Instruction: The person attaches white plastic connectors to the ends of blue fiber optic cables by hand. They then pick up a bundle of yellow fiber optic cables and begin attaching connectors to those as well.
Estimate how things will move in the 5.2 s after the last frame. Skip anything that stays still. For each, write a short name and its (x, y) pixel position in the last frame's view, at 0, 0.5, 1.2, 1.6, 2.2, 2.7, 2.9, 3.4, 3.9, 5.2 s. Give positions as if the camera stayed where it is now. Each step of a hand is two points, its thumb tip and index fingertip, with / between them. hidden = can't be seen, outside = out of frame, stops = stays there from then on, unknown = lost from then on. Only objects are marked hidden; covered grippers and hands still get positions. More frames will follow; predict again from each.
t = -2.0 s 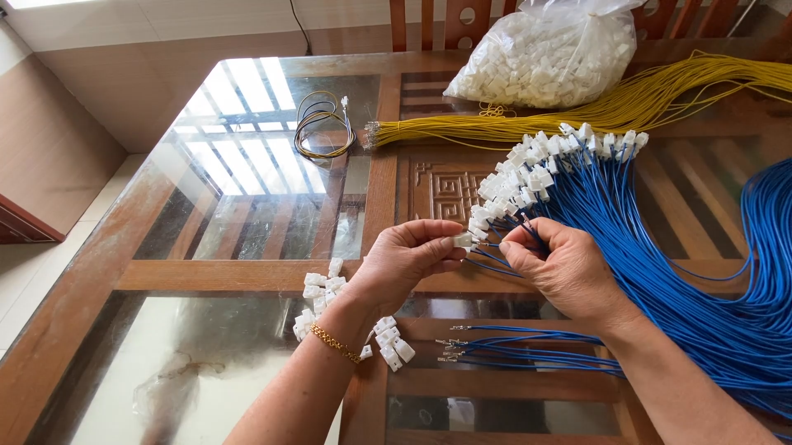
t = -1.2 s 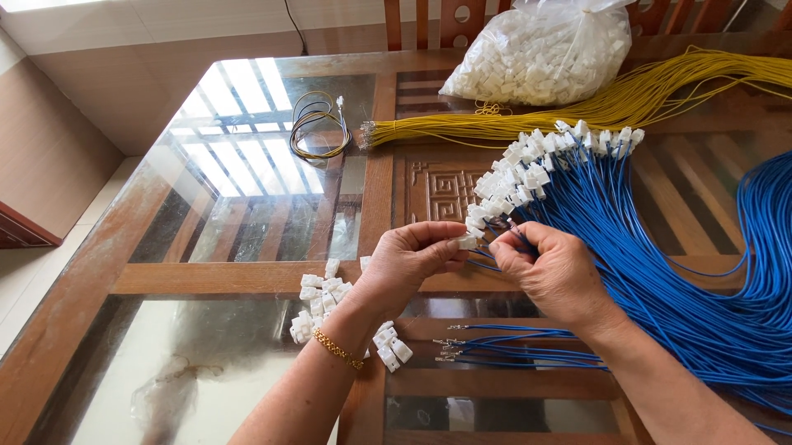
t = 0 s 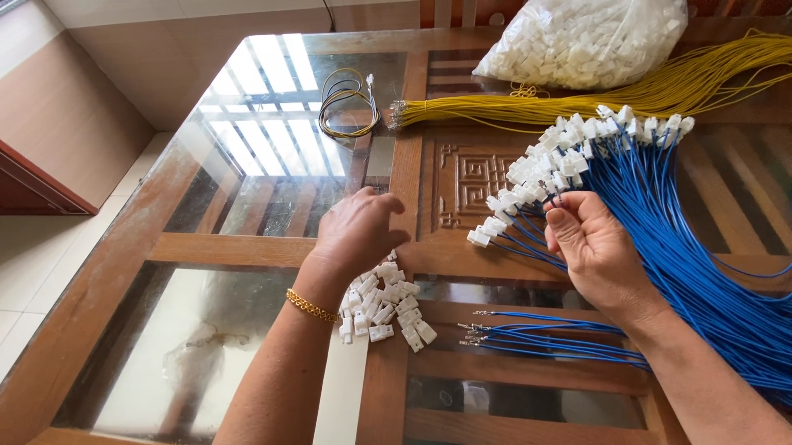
white plastic connector: hidden (448, 222) (496, 223) (496, 225) (500, 222) (474, 210) (482, 215) (494, 216) (499, 217) (496, 225)
few blue cables: (559, 213) (537, 233) (536, 233) (540, 229) (546, 227) (542, 224) (541, 226) (553, 228) (564, 225) (560, 210)
left hand: (409, 239)/(402, 211) (452, 231)/(471, 213) (498, 223)/(497, 212) (492, 218)/(495, 213) (494, 212)/(507, 221) (462, 200)/(473, 205) (471, 205)/(481, 208) (477, 211)/(484, 211) (487, 212)/(493, 203) (484, 218)/(481, 191)
right hand: (552, 213)/(543, 216) (523, 231)/(524, 241) (527, 234)/(527, 250) (523, 239)/(524, 236) (530, 221)/(526, 232) (528, 224)/(524, 243) (527, 225)/(521, 240) (531, 229)/(528, 240) (532, 233)/(535, 239) (539, 213)/(529, 219)

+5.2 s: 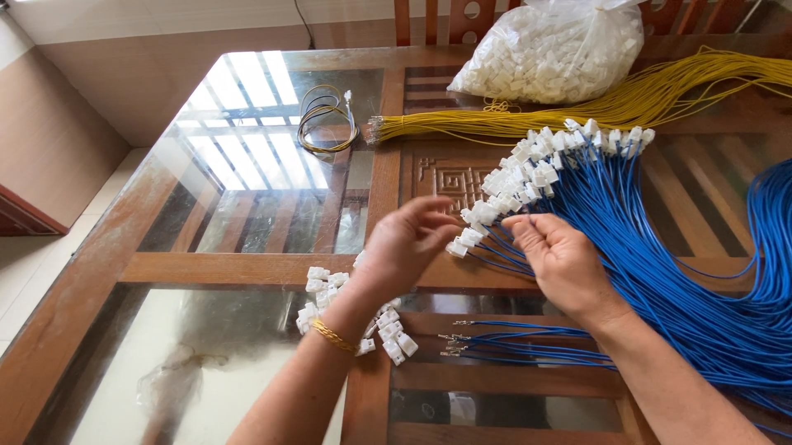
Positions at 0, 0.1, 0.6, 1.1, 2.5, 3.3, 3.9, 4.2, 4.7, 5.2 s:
white plastic connector: hidden hidden (374, 248) (458, 236) (472, 240) (478, 244) (475, 232) (478, 239) stops
few blue cables: (530, 220) (544, 209) (530, 218) (505, 240) (497, 251) (497, 253) (496, 241) (496, 249) stops
left hand: (457, 230)/(454, 204) (415, 234)/(407, 194) (378, 264)/(365, 255) (465, 246)/(460, 228) (467, 244)/(471, 230) (472, 245)/(477, 231) (471, 238)/(474, 220) (475, 242)/(477, 226) stops
right hand: (510, 223)/(501, 229) (529, 217)/(518, 212) (524, 220)/(526, 226) (506, 234)/(500, 240) (497, 255)/(498, 260) (494, 255)/(495, 261) (500, 247)/(498, 253) (492, 253)/(493, 255) (498, 252)/(500, 253) (503, 251)/(503, 253)

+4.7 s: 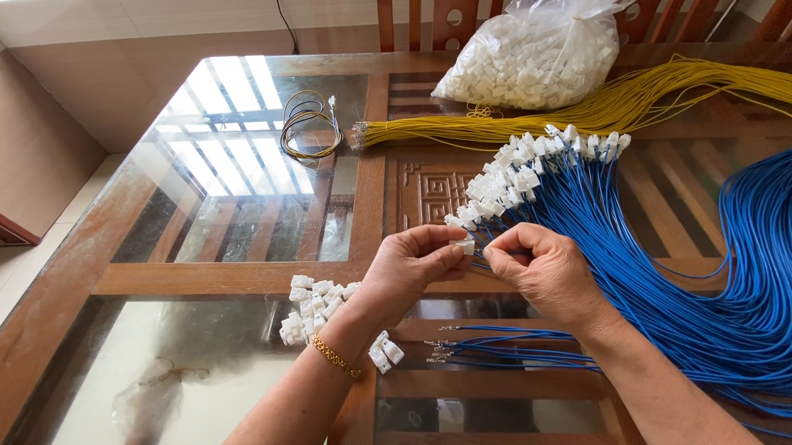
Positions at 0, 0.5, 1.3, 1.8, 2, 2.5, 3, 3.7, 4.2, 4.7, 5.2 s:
white plastic connector: (464, 246) (467, 245) (446, 233) (461, 241) (462, 244) (466, 244) (469, 245) (463, 235) (446, 247) hidden hidden
bunch of blue cables with metal tips: (496, 349) (496, 349) (496, 349) (496, 349) (496, 349) (496, 349) (496, 349) (496, 349) (496, 349) (479, 331) (469, 338)
pile of white connectors: (330, 318) (330, 318) (330, 318) (330, 318) (330, 318) (330, 318) (330, 318) (330, 318) (330, 318) (330, 318) (344, 328)
left hand: (463, 249)/(465, 233) (460, 248)/(466, 233) (438, 235)/(444, 222) (454, 245)/(458, 230) (455, 247)/(460, 231) (459, 247)/(465, 231) (465, 247)/(467, 231) (452, 242)/(452, 222) (427, 233)/(435, 211) (333, 274)/(334, 247) (366, 371)/(349, 273)
right hand: (484, 256)/(486, 257) (489, 255)/(489, 257) (500, 249)/(501, 251) (491, 252)/(491, 256) (491, 251)/(492, 256) (485, 255)/(486, 258) (491, 252)/(490, 255) (488, 248)/(486, 247) (487, 289)/(481, 285) (490, 342)/(492, 317) (506, 341)/(509, 339)

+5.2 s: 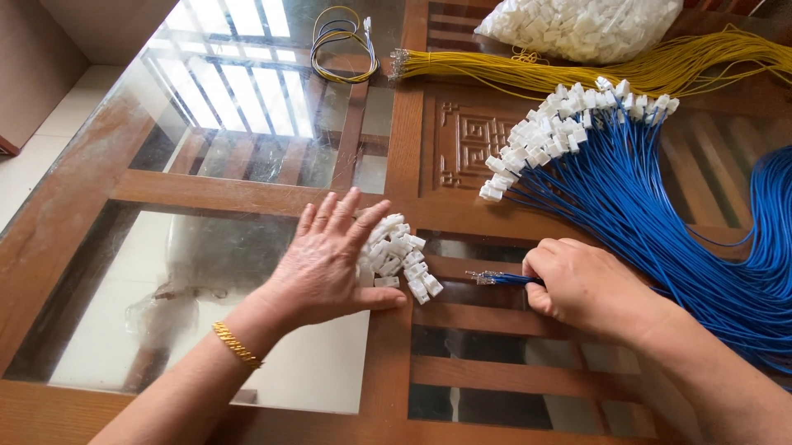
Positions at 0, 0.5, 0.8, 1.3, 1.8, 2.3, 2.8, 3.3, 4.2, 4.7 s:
bunch of blue cables with metal tips: (507, 279) (527, 252) (546, 207) (551, 186) (577, 190) (581, 193) (576, 195) (596, 184) (604, 193) (587, 201)
pile of white connectors: (390, 256) (440, 255) (467, 238) stops
left hand: (405, 300)/(392, 204) (449, 249)/(445, 210) (459, 239)/(453, 232) (480, 223)/(471, 218) (515, 191)/(525, 191) (521, 206)/(526, 201) (524, 205)/(523, 205) (511, 202)/(518, 181) (511, 206)/(518, 192) (510, 202)/(515, 194)
right hand: (538, 286)/(541, 285) (541, 268)/(547, 267) (545, 223)/(540, 233) (542, 193)/(539, 209) (545, 196)/(545, 209) (548, 205)/(549, 215) (540, 206)/(547, 231) (557, 200)/(562, 209) (558, 206)/(566, 205) (547, 216)/(558, 223)

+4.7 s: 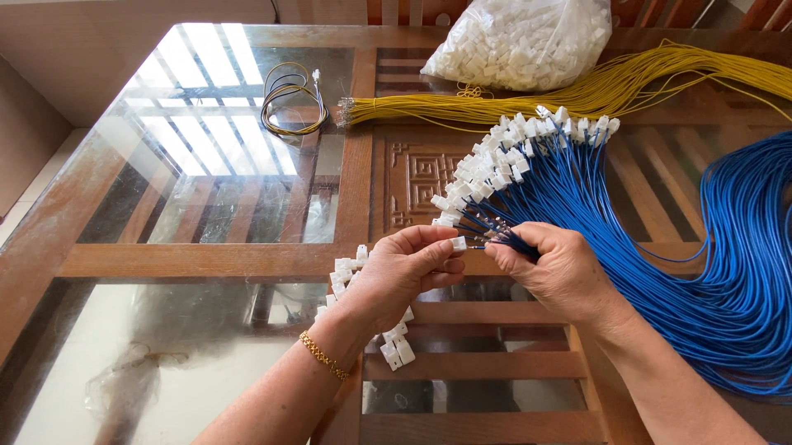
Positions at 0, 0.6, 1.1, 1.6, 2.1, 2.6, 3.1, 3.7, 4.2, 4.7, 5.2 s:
white plastic connector: (457, 244) (462, 249) (465, 247) (464, 246) (459, 252) (485, 213) (455, 238) hidden hidden hidden hidden
bunch of blue cables with metal tips: (514, 240) (511, 244) (513, 242) (514, 241) (504, 246) (529, 209) (513, 215) (489, 240) (502, 230) (515, 231) (512, 234)
left hand: (449, 243)/(456, 233) (455, 248)/(462, 237) (459, 248)/(464, 236) (456, 245)/(463, 233) (469, 259)/(469, 240) (415, 235)/(419, 204) (400, 255)/(396, 251) (460, 235)/(464, 226) (456, 238)/(458, 237) (456, 239)/(464, 236) (466, 249)/(464, 244)
right hand: (487, 254)/(499, 260) (478, 257)/(504, 268) (487, 253)/(515, 268) (485, 254)/(508, 269) (481, 258)/(501, 272) (512, 217)/(518, 221) (498, 231)/(501, 230) (476, 258)/(484, 258) (486, 243)/(490, 254) (489, 244)/(495, 251) (490, 246)/(494, 259)

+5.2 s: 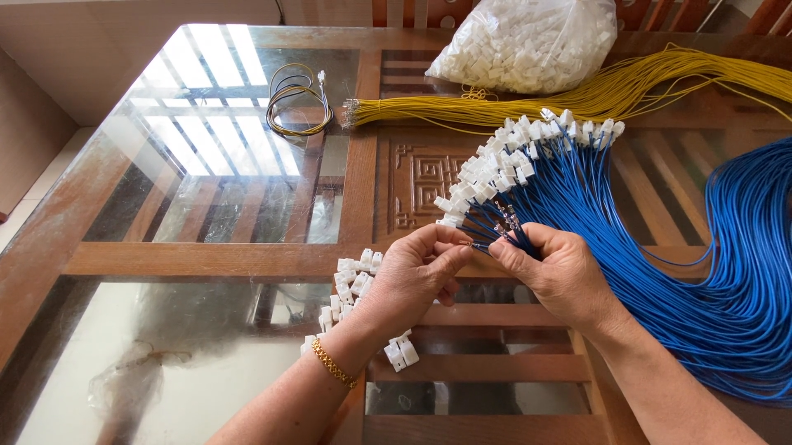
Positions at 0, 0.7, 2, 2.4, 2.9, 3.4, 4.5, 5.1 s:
bunch of blue cables with metal tips: (517, 235) (531, 220) (531, 229) (527, 233) (524, 236) (520, 236) (515, 221) (512, 221)
left hand: (471, 249)/(470, 245) (449, 235)/(455, 217) (451, 234)/(455, 219) (456, 238)/(458, 221) (463, 245)/(465, 228) (465, 243)/(465, 227) (423, 337)/(416, 303) (407, 301)/(410, 287)
right hand: (496, 247)/(500, 260) (507, 236)/(510, 251) (502, 243)/(510, 252) (501, 250)/(507, 255) (500, 250)/(504, 255) (495, 249)/(501, 256) (508, 230)/(510, 250) (504, 234)/(505, 245)

